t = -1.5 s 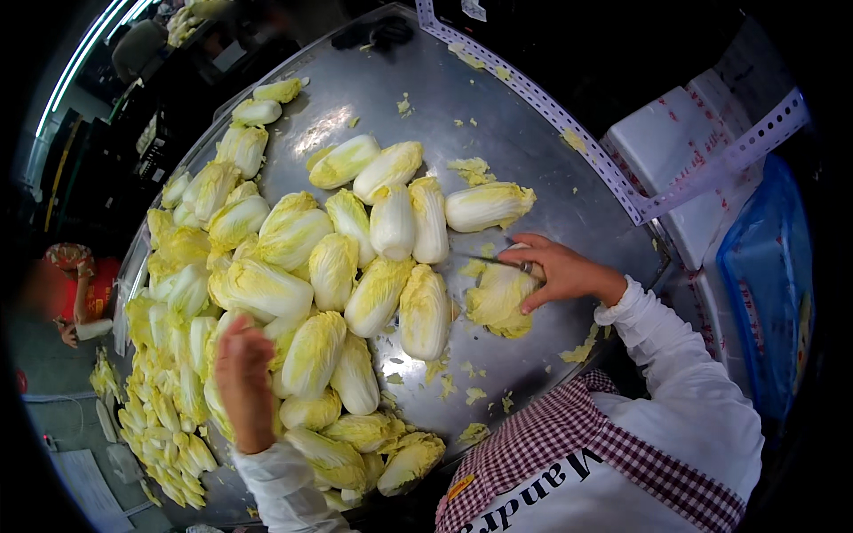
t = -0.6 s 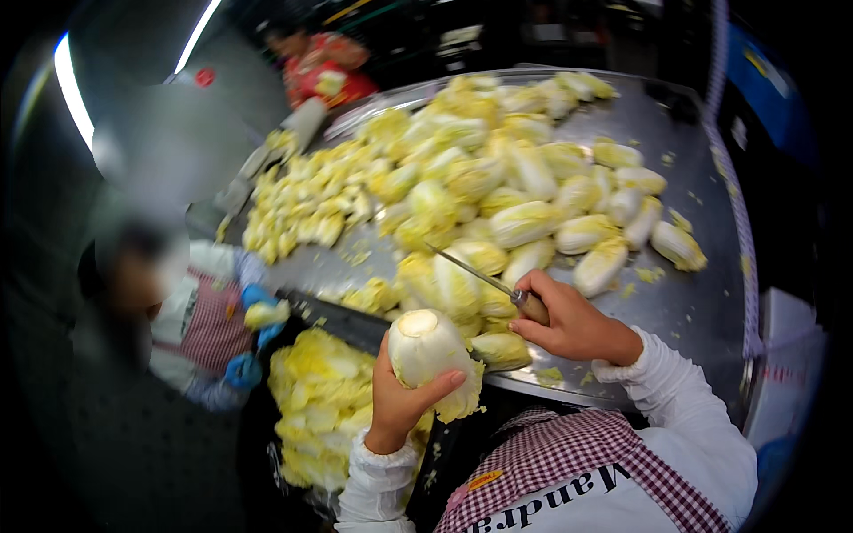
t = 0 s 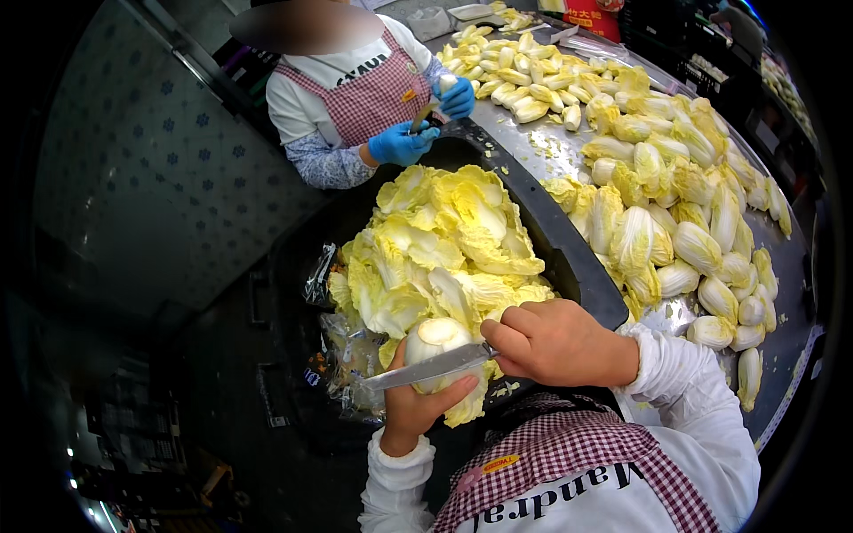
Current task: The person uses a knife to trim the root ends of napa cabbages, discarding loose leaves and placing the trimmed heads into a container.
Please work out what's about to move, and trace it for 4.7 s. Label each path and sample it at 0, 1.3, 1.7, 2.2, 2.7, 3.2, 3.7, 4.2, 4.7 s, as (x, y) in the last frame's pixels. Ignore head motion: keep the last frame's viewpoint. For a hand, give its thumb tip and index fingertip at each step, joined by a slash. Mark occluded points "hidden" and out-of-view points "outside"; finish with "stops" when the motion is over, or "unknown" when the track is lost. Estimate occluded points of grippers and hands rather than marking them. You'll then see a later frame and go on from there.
wooden-handled knife: (440, 364) (427, 331) (430, 320) (445, 256) (419, 348) (435, 335) (455, 304) (492, 251) (472, 263)
napa cabbage head: (444, 362) (433, 347) (428, 339) (427, 349) (435, 333) (440, 341) (453, 329) (466, 329) (460, 319)
left hand: (476, 382)/(444, 331) (466, 361)/(413, 327) (436, 348)/(398, 323) (410, 352)/(394, 323) (454, 346)/(400, 321) (412, 349)/(386, 319) (439, 345)/(416, 308) (401, 314)/(364, 285) (471, 340)/(438, 304)
right hand: (506, 358)/(500, 334) (463, 346)/(450, 311) (458, 332)/(442, 295) (478, 280)/(473, 249) (461, 351)/(443, 302) (456, 372)/(435, 316) (473, 354)/(456, 317) (482, 336)/(458, 307) (477, 325)/(454, 290)

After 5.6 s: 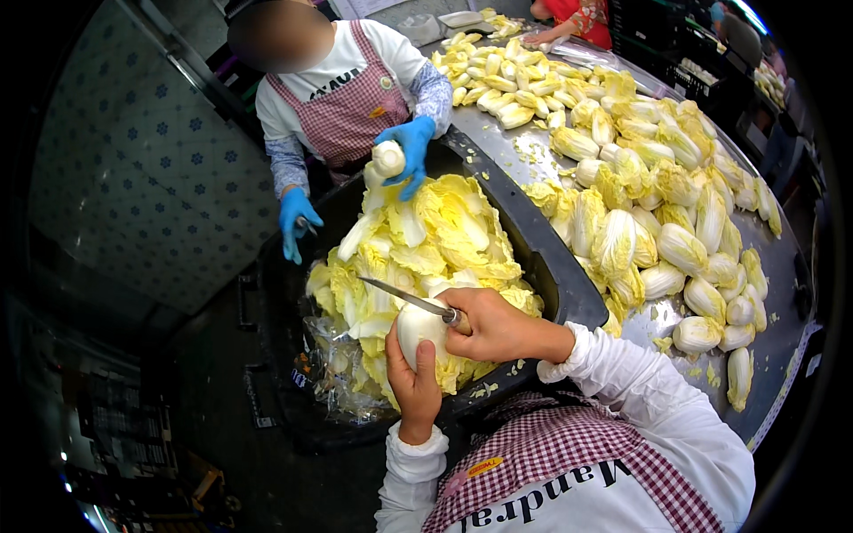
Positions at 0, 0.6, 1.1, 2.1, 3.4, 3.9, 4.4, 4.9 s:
wooden-handled knife: (420, 302) (417, 313) (411, 329) (430, 295) (435, 300) (453, 350) (457, 346) (447, 317)
napa cabbage head: (424, 336) (420, 351) (421, 345) (415, 361) (408, 355) (400, 354) (404, 352) (412, 349)
left hand: (420, 342)/(401, 316) (385, 364)/(409, 315) (428, 357)/(407, 324) (378, 356)/(398, 322) (371, 349)/(402, 319) (352, 367)/(379, 326) (369, 361)/(371, 324) (426, 354)/(381, 321)
right hand: (453, 334)/(444, 315) (431, 355)/(424, 328) (441, 343)/(428, 317) (446, 326)/(431, 299) (433, 359)/(435, 330) (438, 378)/(438, 346) (433, 363)/(434, 347) (448, 353)/(444, 335)

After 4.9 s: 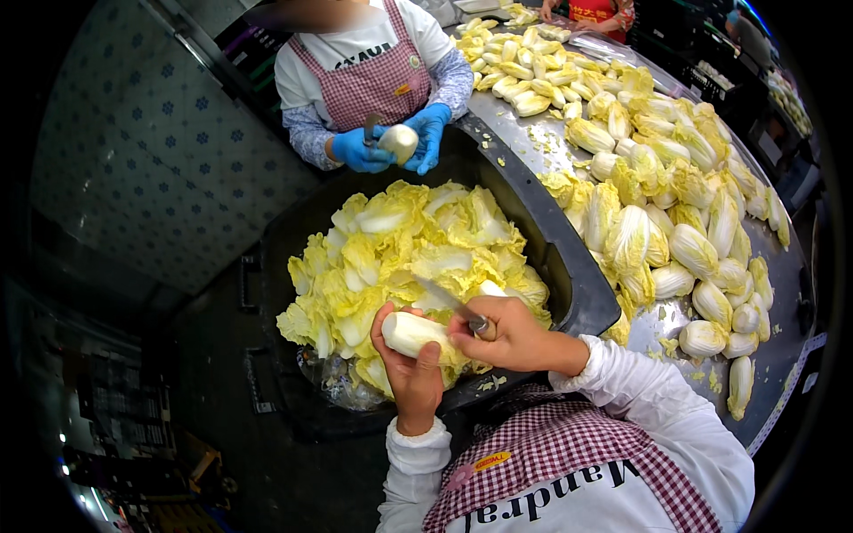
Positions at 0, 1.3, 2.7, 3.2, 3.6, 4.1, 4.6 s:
wooden-handled knife: (457, 306) (441, 297) (428, 308) (435, 268) (415, 315) (434, 323) (420, 348)
napa cabbage head: (420, 338) (448, 348) (433, 331) (420, 344) (422, 342) (433, 346) (431, 345)
left hand: (435, 345)/(388, 309) (461, 361)/(434, 303) (400, 334)/(414, 297) (391, 336)/(411, 304) (448, 350)/(414, 305) (461, 336)/(447, 316) (463, 342)/(446, 322)
right hand: (457, 344)/(454, 325) (457, 324)/(452, 306) (450, 328)/(441, 300) (474, 274)/(468, 245) (438, 339)/(437, 314) (457, 336)/(449, 316) (461, 350)/(450, 323)

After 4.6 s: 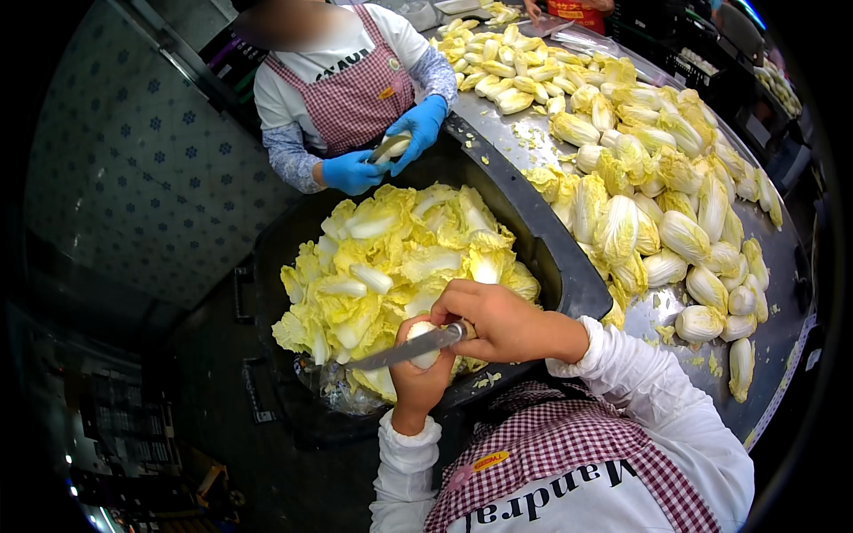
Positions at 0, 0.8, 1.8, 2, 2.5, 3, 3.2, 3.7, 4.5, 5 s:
wooden-handled knife: (413, 348) (470, 281) (703, 346) (704, 346) (710, 303) (573, 279) (534, 262) (416, 362) (455, 284) (435, 285)
napa cabbage head: (425, 345) (405, 335) hidden hidden hidden hidden hidden hidden hidden hidden
napa cabbage head: (685, 236) (685, 236) (685, 236) (688, 244) (695, 245) (551, 325) (480, 338) (426, 352) (411, 358) (435, 344)
left hand: (456, 341)/(438, 321) (377, 317)/(390, 292) (615, 88)/(611, 83) (675, 257)/(705, 232) (687, 247)/(689, 212) (558, 343)/(557, 267) (496, 349)/(483, 299) (462, 365)/(418, 324) (442, 368)/(401, 326) (461, 363)/(413, 318)
right hand: (454, 348)/(442, 322) (481, 305)/(484, 295) (689, 349)/(685, 352) (688, 347)/(683, 350) (693, 306)/(676, 300) (577, 335)/(562, 271) (527, 308)/(531, 270) (479, 351)/(481, 336) (494, 299)/(502, 286) (465, 340)/(454, 305)

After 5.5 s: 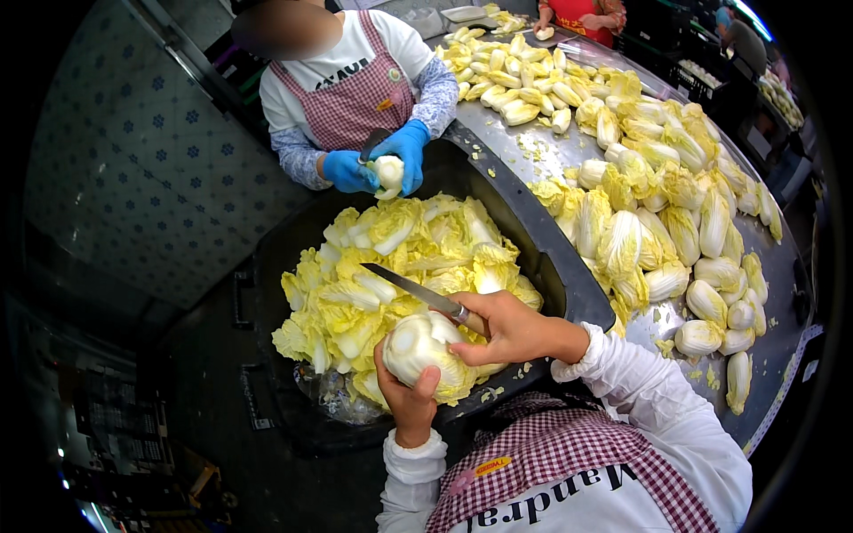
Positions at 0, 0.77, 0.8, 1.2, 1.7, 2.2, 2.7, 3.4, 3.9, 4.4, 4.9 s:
wooden-handled knife: (426, 294) (425, 276) (428, 274) (466, 247) (490, 232) (526, 219) (515, 223) (465, 213) (424, 302) (442, 268) (427, 286)
napa cabbage head: (429, 354) (429, 350) (430, 348) (418, 337) (425, 312) (457, 269) (434, 297) (403, 342) (430, 348) (419, 336) (423, 346)
left hand: (435, 369)/(398, 329) (456, 360)/(400, 327) (456, 362)/(401, 327) (445, 358)/(382, 334) (451, 333)/(403, 315) (415, 368)/(398, 348) (465, 340)/(392, 308) (377, 344)/(387, 312) (431, 362)/(416, 322) (436, 343)/(394, 310) (400, 344)/(400, 312)
right hand: (463, 352)/(442, 310) (461, 343)/(438, 304) (462, 343)/(438, 304) (449, 321)/(449, 285) (453, 297)/(461, 264) (481, 258)/(487, 244) (465, 288)/(478, 257) (466, 273)/(478, 241) (443, 349)/(439, 319) (454, 342)/(447, 306) (432, 362)/(434, 317)

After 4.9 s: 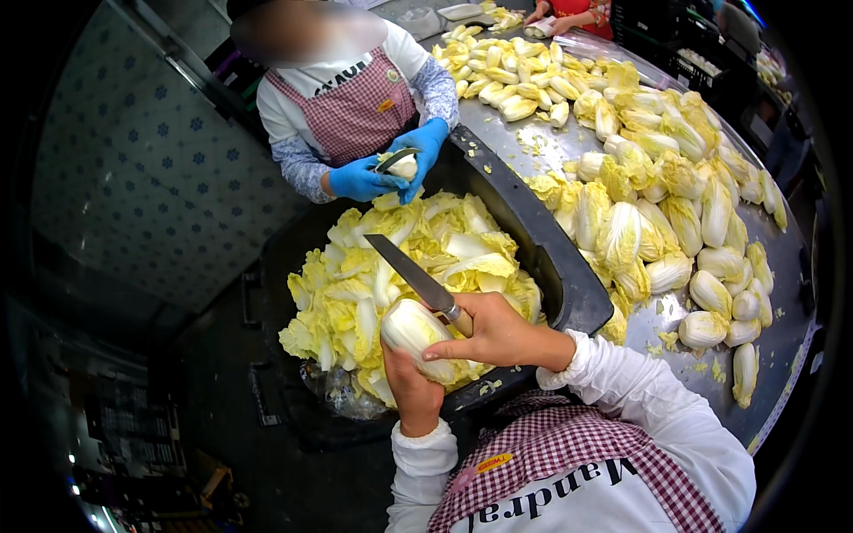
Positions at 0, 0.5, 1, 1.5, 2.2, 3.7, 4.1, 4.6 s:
wooden-handled knife: (421, 282) (429, 295) (421, 295) (427, 322) (464, 298) (446, 264) (458, 263) (461, 275)
napa cabbage head: (421, 341) (431, 349) (425, 347) (421, 347) (416, 353) (437, 335) (430, 327) (420, 326)
left hand: (396, 340)/(398, 308) (439, 350)/(407, 314) (392, 354)/(392, 313) (445, 352)/(406, 321) (397, 364)/(397, 308) (405, 318)/(413, 300) (396, 325)/(410, 299) (401, 328)/(391, 302)
right hand: (427, 356)/(429, 312) (462, 331)/(443, 302) (440, 346)/(450, 337) (450, 345)/(436, 316) (454, 318)/(452, 285) (453, 321)/(451, 316) (457, 339)/(441, 310) (458, 346)/(447, 309)

